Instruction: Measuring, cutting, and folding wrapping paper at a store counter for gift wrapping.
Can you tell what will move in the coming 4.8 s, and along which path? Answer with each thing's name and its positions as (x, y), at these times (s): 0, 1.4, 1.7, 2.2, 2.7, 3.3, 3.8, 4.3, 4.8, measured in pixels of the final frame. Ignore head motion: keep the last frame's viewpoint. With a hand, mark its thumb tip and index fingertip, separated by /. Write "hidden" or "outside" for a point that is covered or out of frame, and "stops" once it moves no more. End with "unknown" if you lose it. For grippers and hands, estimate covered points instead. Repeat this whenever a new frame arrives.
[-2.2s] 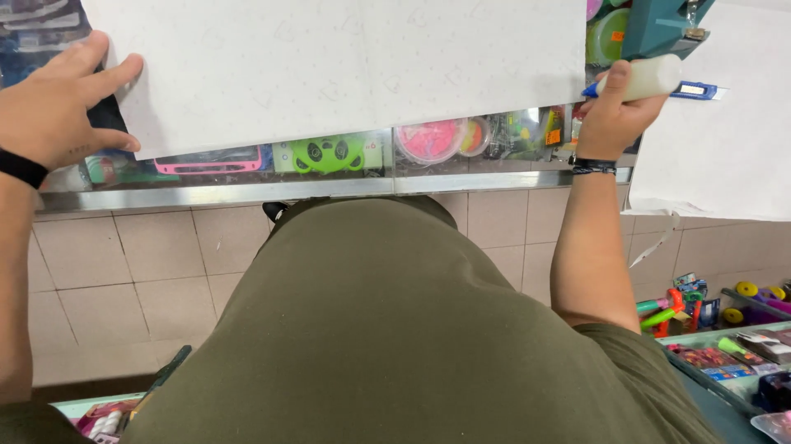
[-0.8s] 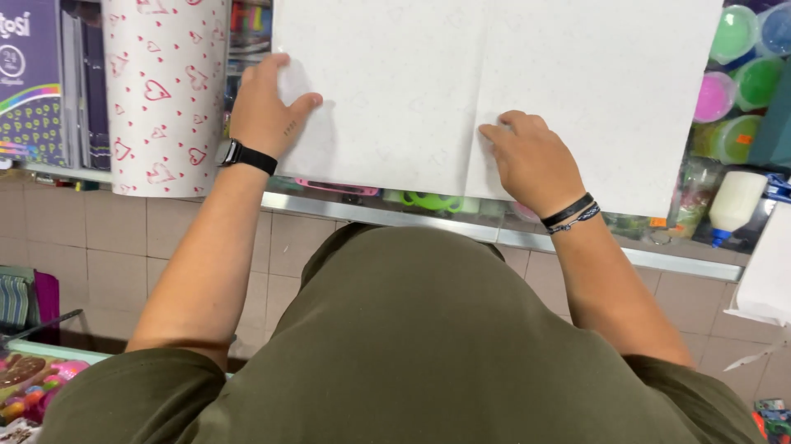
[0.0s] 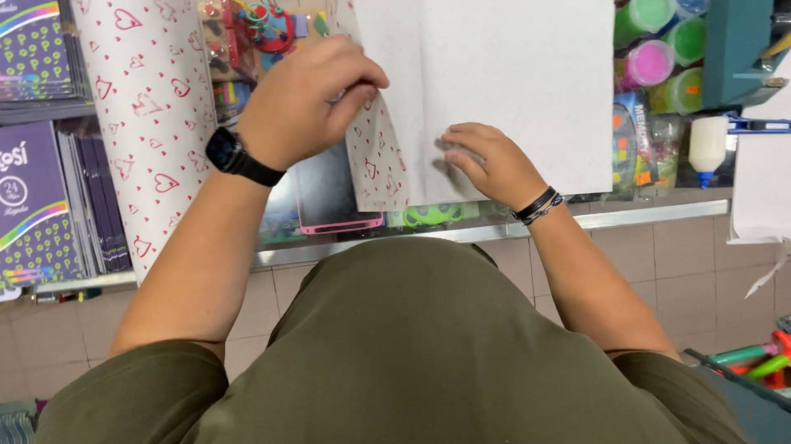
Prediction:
cut sheet of heart-print wrapping paper: (463, 74) (486, 74) (483, 73) (485, 74) (488, 80) (484, 92) (489, 88) (492, 88) (483, 92)
left hand: (369, 86)/(377, 87) (468, 212)/(479, 198) (467, 214)/(481, 206) (465, 210)/(490, 206) (466, 214)/(506, 203) (408, 240)/(436, 211) (389, 242)/(403, 202) (384, 213)/(397, 172) (352, 40)/outside
right hand: (455, 155)/(444, 141) (491, 179)/(498, 158) (492, 180)/(496, 158) (492, 179)/(499, 155) (497, 176)/(501, 155) (492, 176)/(498, 160) (421, 231)/(403, 228) (416, 231)/(388, 230) (419, 226)/(386, 228)

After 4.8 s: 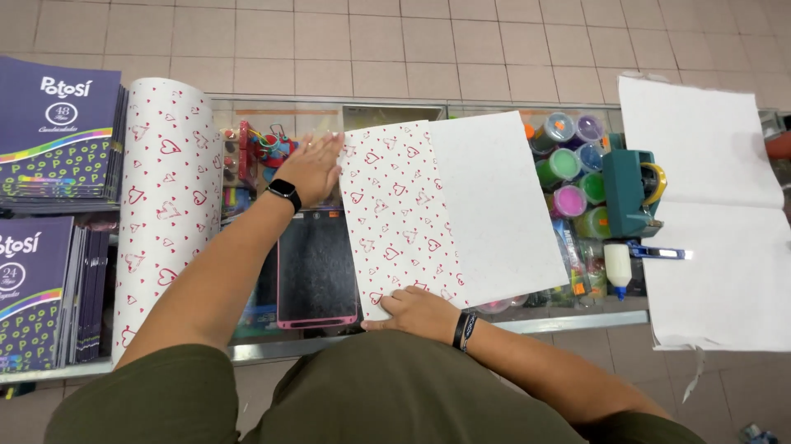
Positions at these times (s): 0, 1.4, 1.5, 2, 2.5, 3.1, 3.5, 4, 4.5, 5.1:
cut sheet of heart-print wrapping paper: (445, 216) (435, 241) (433, 257) (435, 268) (444, 259) (436, 247) (429, 254) (415, 273) stops
left hand: (344, 169)/(344, 139) (413, 274)/(396, 230) (408, 286)/(393, 240) (407, 305)/(396, 258) (414, 286)/(405, 245) (461, 267)/(453, 279) (477, 276)/(469, 290) (435, 295)/(428, 311) (428, 267)/(422, 281) (415, 274)/(410, 284)
right hand: (390, 325)/(360, 326) (447, 354)/(456, 329) (458, 349)/(465, 327) (510, 328)/(508, 302) (536, 260)/(526, 227) (505, 274)/(519, 233) (482, 275)/(510, 234) (462, 330)/(475, 282) (454, 312)/(463, 265) (441, 314)/(450, 269)

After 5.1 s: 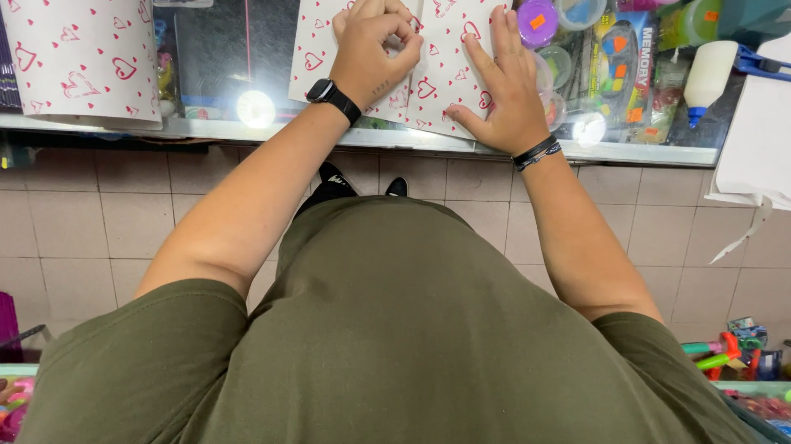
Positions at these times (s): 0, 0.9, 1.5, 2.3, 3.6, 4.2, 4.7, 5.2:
cut sheet of heart-print wrapping paper: (414, 35) (399, 30) (400, 28) (403, 28) (401, 18) (402, 4) outside outside
left hand: (414, 40)/(404, 54) (407, 76)/(406, 66) (413, 121)/(412, 81) (410, 119)/(410, 83) (428, 124)/(470, 134) (428, 139)/(472, 139) (431, 143)/(473, 140) (426, 120)/(467, 124)
right hand: (443, 108)/(464, 36) (440, 107)/(462, 37) (438, 110)/(458, 37) (436, 113)/(457, 40) (492, 166)/(476, 128) (516, 28)/(512, 3) unknown

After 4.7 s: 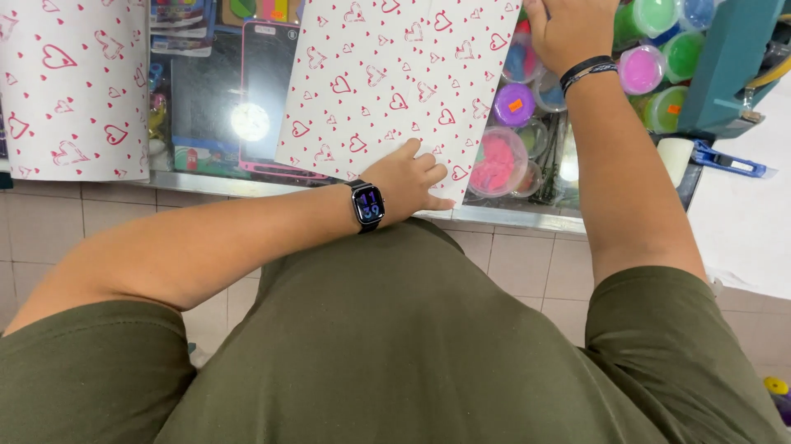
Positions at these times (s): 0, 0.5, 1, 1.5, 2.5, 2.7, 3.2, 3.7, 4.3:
cut sheet of heart-print wrapping paper: (398, 68) (401, 67) (372, 55) (379, 66) (387, 81) (388, 79) (396, 99) (404, 95) (395, 101)
left hand: (412, 206)/(452, 206) (408, 187)/(447, 193) (322, 141)/(328, 161) (317, 124)/(324, 134) (340, 146)/(301, 85) (338, 143)/(299, 81) (297, 94)/(265, 35) (417, 137)/(392, 75) (465, 215)/(476, 145)

